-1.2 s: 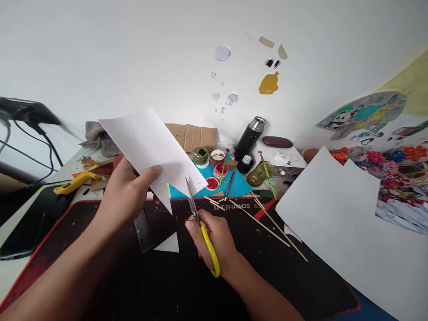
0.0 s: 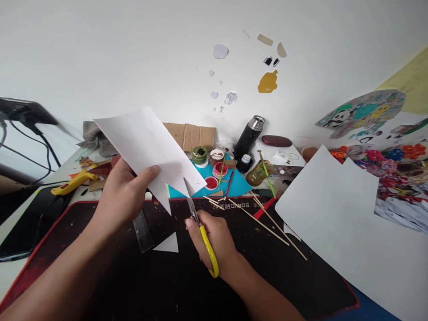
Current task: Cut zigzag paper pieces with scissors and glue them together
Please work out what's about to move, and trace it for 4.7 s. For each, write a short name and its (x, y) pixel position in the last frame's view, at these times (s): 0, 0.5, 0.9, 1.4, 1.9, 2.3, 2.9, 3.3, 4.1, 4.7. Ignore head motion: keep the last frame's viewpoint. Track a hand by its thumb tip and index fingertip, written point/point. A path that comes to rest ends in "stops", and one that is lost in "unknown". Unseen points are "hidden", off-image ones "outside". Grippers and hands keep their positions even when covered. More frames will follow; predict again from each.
white paper sheet with triangular cuts: (151, 153) (150, 154) (151, 153) (151, 154) (160, 161) (161, 162) stops
left hand: (164, 165)/(156, 160) (163, 165)/(155, 158) (162, 164)/(155, 156) (162, 164)/(156, 156) (169, 170)/(161, 163) (173, 172)/(165, 168) stops
right hand: (186, 220)/(201, 235) (181, 225)/(185, 232) (170, 243)/(180, 228) (179, 228)/(184, 228) (180, 227)/(184, 229) (183, 223)/(185, 227) (184, 220)/(188, 230) (184, 220)/(191, 231) (185, 220)/(200, 233) (188, 217)/(199, 233)

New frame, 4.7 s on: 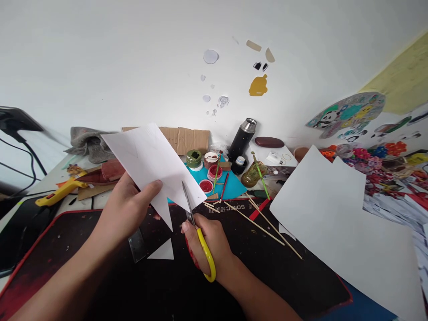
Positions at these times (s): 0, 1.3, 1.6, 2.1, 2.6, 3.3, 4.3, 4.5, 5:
white paper sheet with triangular cuts: (156, 169) (157, 169) (156, 169) (158, 169) (130, 153) (171, 180) (148, 148) (130, 140) (144, 152)
scissors with yellow and red handles: (196, 229) (196, 228) (196, 228) (193, 231) (186, 236) (204, 219) (200, 226) (192, 231) (188, 240)
left hand: (168, 179)/(160, 172) (168, 178)/(160, 173) (167, 179)/(161, 174) (165, 178)/(158, 171) (138, 161)/(132, 153) (170, 190)/(170, 180) (144, 160)/(144, 158) (120, 153)/(124, 159) (129, 159)/(134, 167)
right hand: (182, 223)/(194, 239) (183, 222)/(195, 238) (183, 222)/(193, 239) (178, 226)/(182, 237) (167, 241)/(173, 244) (198, 205)/(191, 218) (193, 211)/(181, 219) (182, 227)/(173, 226) (169, 243)/(170, 237)

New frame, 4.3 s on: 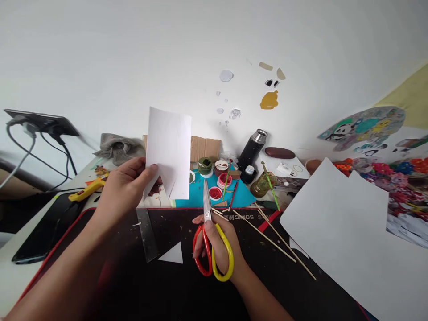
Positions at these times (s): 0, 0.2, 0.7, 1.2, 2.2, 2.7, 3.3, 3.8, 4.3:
white paper sheet with triangular cuts: (169, 154) (154, 147) (164, 158) (178, 165) stops
scissors with yellow and red handles: (210, 231) (202, 236) (198, 244) (199, 245) (199, 243) stops
left hand: (164, 165)/(164, 163) (145, 158)/(148, 163) (152, 164)/(155, 171) (165, 171)/(170, 172) (167, 171)/(169, 174) (170, 173)/(170, 176) (169, 172)/(170, 177) (169, 172)/(170, 175) (170, 172)/(172, 174)
right hand: (205, 215)/(192, 223) (195, 230)/(184, 229) (181, 245)/(181, 240) (180, 247)/(183, 241) (182, 243)/(184, 241) (183, 241)/(185, 241) stops

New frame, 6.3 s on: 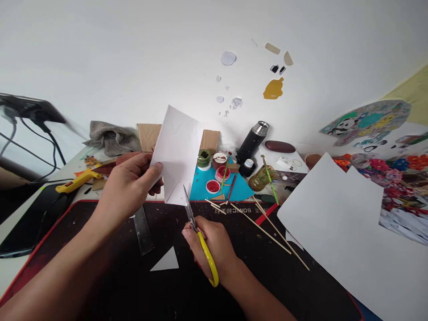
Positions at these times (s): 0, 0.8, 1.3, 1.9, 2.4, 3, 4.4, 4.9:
left hand: (166, 163)/(169, 164) (176, 167)/(167, 168) (174, 169)/(166, 167) stops
right hand: (183, 229)/(186, 239) (183, 229)/(187, 238) (183, 228)/(188, 240) (184, 228)/(189, 240) (184, 228)/(193, 241) (185, 228)/(198, 241) (175, 238)/(182, 234) (174, 239)/(184, 236)

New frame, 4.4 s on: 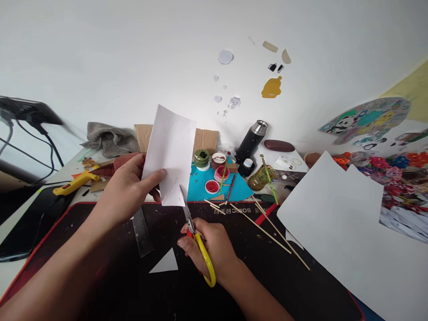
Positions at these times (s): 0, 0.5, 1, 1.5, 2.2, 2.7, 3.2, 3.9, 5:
right hand: (173, 240)/(181, 235) (173, 241)/(183, 238) (180, 233)/(191, 241) (181, 233)/(189, 241) (166, 256)/(178, 232) (168, 247)/(180, 235) (172, 240)/(186, 240) (174, 237)/(183, 240) (162, 263)/(178, 239)

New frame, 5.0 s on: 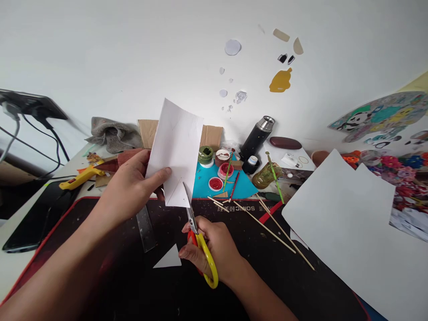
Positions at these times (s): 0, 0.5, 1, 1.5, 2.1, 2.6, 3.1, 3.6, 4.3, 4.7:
white paper sheet with triangular cuts: (176, 152) (177, 154) (180, 156) (181, 157) (181, 156) (180, 156) (180, 156) (180, 156) (181, 157) (183, 160)
left hand: (174, 168)/(167, 164) (175, 172)/(170, 163) (180, 173)/(173, 164) (180, 173)/(174, 162) (178, 173)/(173, 165) (179, 173)/(173, 163) (179, 174)/(173, 163) (180, 173)/(173, 162) (180, 173)/(173, 164) (182, 174)/(175, 168)
right hand: (166, 260)/(182, 235) (168, 252)/(184, 235) (180, 234)/(188, 237) (185, 228)/(193, 237) (177, 238)/(186, 235) (170, 251)/(184, 234) (168, 256)/(184, 235) (170, 256)/(185, 234) (169, 259)/(183, 233) (174, 243)/(186, 231)

